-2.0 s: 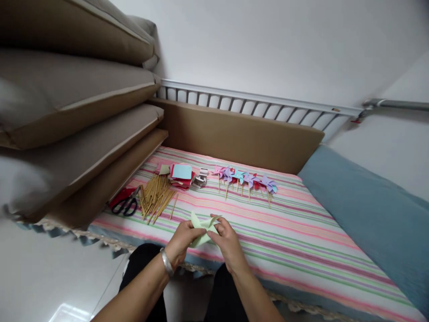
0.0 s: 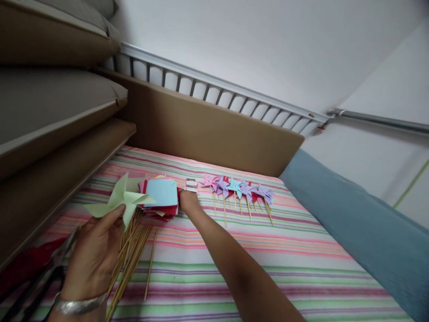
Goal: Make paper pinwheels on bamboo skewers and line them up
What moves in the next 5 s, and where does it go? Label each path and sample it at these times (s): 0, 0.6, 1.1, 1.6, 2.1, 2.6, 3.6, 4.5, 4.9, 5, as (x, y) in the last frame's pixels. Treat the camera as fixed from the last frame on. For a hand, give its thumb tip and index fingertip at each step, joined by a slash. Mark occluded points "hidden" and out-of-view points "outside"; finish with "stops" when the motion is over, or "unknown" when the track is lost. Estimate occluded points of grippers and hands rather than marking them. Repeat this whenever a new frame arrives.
light green paper pinwheel: hidden hidden (128, 202) (132, 205) (141, 206) (181, 217) (200, 225) stops
small metal pin: hidden hidden hidden (188, 244) (187, 244) (201, 228) (205, 232) stops
right hand: (177, 198)/(180, 194) (177, 201)/(180, 198) (190, 208)/(185, 208) (194, 240)/(188, 241) (189, 245)/(183, 247) (204, 223)/(201, 225) (209, 232)/(205, 232) stops

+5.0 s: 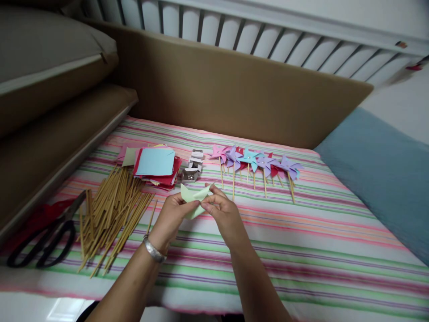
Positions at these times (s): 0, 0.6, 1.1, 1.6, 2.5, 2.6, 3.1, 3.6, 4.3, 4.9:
light green paper pinwheel: (196, 199) (194, 199) (197, 200) (196, 199) (169, 264) (158, 267) (159, 271) (207, 218) (216, 221) (209, 218)
bamboo skewer: hidden hidden hidden hidden hidden hidden (118, 193) (209, 195) (211, 202) (206, 200)
left hand: (202, 201)/(202, 195) (201, 201)/(199, 196) (204, 202)/(203, 196) (203, 202)/(201, 197) (169, 274)/(183, 256) (159, 296)/(183, 265) (153, 263)/(166, 257) (204, 214)/(203, 215) (207, 209)/(211, 209) (201, 207)/(206, 208)
right hand: (203, 203)/(200, 204) (199, 203)/(202, 204) (201, 201)/(204, 203) (201, 201)/(203, 202) (121, 217)/(109, 217) (116, 216)/(103, 218) (129, 196)/(124, 191) (212, 202)/(208, 196) (213, 205)/(212, 203) (210, 202)/(208, 202)

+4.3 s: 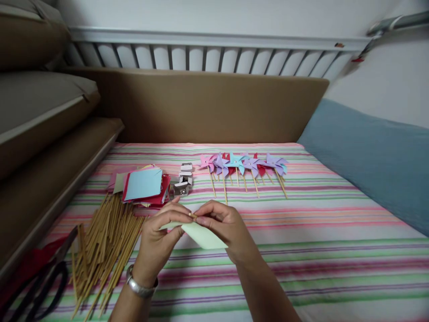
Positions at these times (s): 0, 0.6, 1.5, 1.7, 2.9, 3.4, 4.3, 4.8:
light green paper pinwheel: (200, 234) (194, 232) (194, 229) (192, 227) (190, 225) (191, 223) (189, 224) (186, 226)
bamboo skewer: (194, 216) (189, 215) (190, 214) (189, 214) (186, 213) stops
left hand: (191, 223)/(194, 223) (186, 222)/(190, 222) (185, 220)/(188, 220) (185, 219)/(187, 219) (183, 216)/(184, 218) (180, 217)/(179, 216) (185, 216)/(181, 219) (185, 217)/(179, 220)
right hand: (195, 218)/(196, 216) (193, 216)/(192, 217) (193, 215)/(190, 215) (193, 215)/(188, 214) (191, 217)/(185, 215) (189, 218)/(187, 214) (192, 221)/(186, 218) (197, 222)/(191, 218)

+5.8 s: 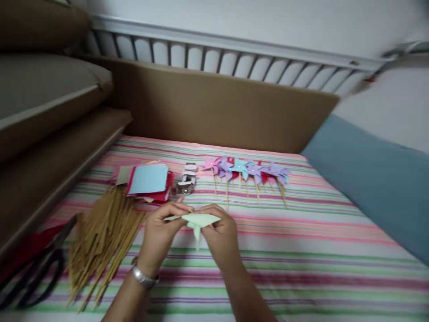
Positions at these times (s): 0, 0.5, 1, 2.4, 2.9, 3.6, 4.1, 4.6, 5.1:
light green paper pinwheel: (198, 221) (197, 220) (195, 219) (277, 174) (274, 173) stops
bamboo skewer: (192, 211) hidden hidden (278, 194) stops
left hand: (191, 216)/(189, 218) (191, 214)/(187, 215) (191, 215)/(185, 215) (179, 205)/(174, 194) (157, 198)/(151, 187) (67, 198)/(60, 194) (72, 196)/(70, 192) (78, 196)/(75, 191) (95, 194)/(97, 191)
right hand: (200, 218)/(195, 217) (198, 216)/(194, 216) (196, 216)/(191, 215) (275, 195)/(277, 194) (280, 198)/(278, 197) (155, 193)/(152, 186) (146, 192)/(148, 184) (143, 190)/(148, 184) (153, 175)/(154, 175)

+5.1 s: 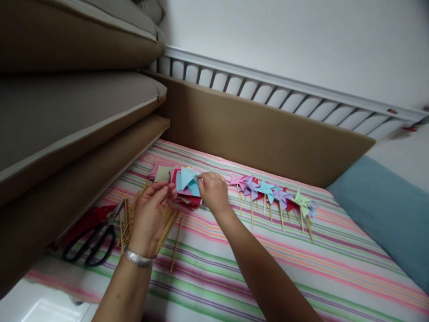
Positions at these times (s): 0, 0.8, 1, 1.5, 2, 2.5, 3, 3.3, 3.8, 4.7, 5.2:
light blue paper square: (190, 182) (221, 204) (224, 204) (217, 204) (225, 205) (226, 212) (223, 211) (224, 214) (223, 216) (233, 222) (211, 208)
left hand: (170, 186)/(168, 184) (220, 206)/(222, 197) (222, 206)/(222, 197) (222, 203)/(216, 198) (227, 206)/(225, 202) (220, 204)/(224, 202) (222, 209)/(221, 207) (228, 214)/(226, 212) (233, 222)/(228, 214) (236, 223)/(232, 224) (215, 206)/(209, 205)
right hand: (199, 180)/(197, 180) (237, 228)/(232, 216) (236, 228)/(231, 221) (230, 230)/(227, 222) (237, 220)/(236, 223) (232, 227)/(228, 225) (227, 226)/(224, 226) (229, 224)/(229, 226) (228, 223)/(230, 225) (238, 222)/(239, 212) (230, 233)/(223, 221)

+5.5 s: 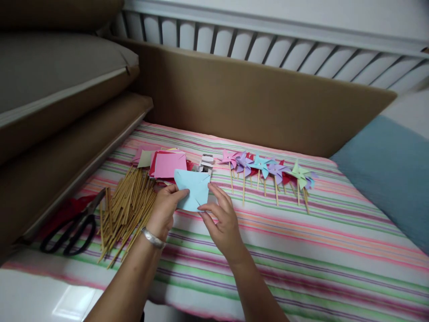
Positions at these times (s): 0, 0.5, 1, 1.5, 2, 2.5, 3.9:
light blue paper square: (192, 191) (207, 199) (207, 201) (219, 221) (224, 208) (212, 201) (205, 200)
left hand: (192, 189)/(188, 188) (208, 204)/(206, 203) (207, 207)/(204, 207) (215, 222)/(213, 224) (219, 204)/(213, 194) (215, 199)/(213, 196) (210, 203)/(208, 201)
right hand: (205, 211)/(198, 210) (209, 205)/(206, 206) (209, 206)/(210, 203) (221, 219)/(217, 194) (225, 204)/(227, 189) (216, 199)/(221, 188) (210, 204)/(209, 206)

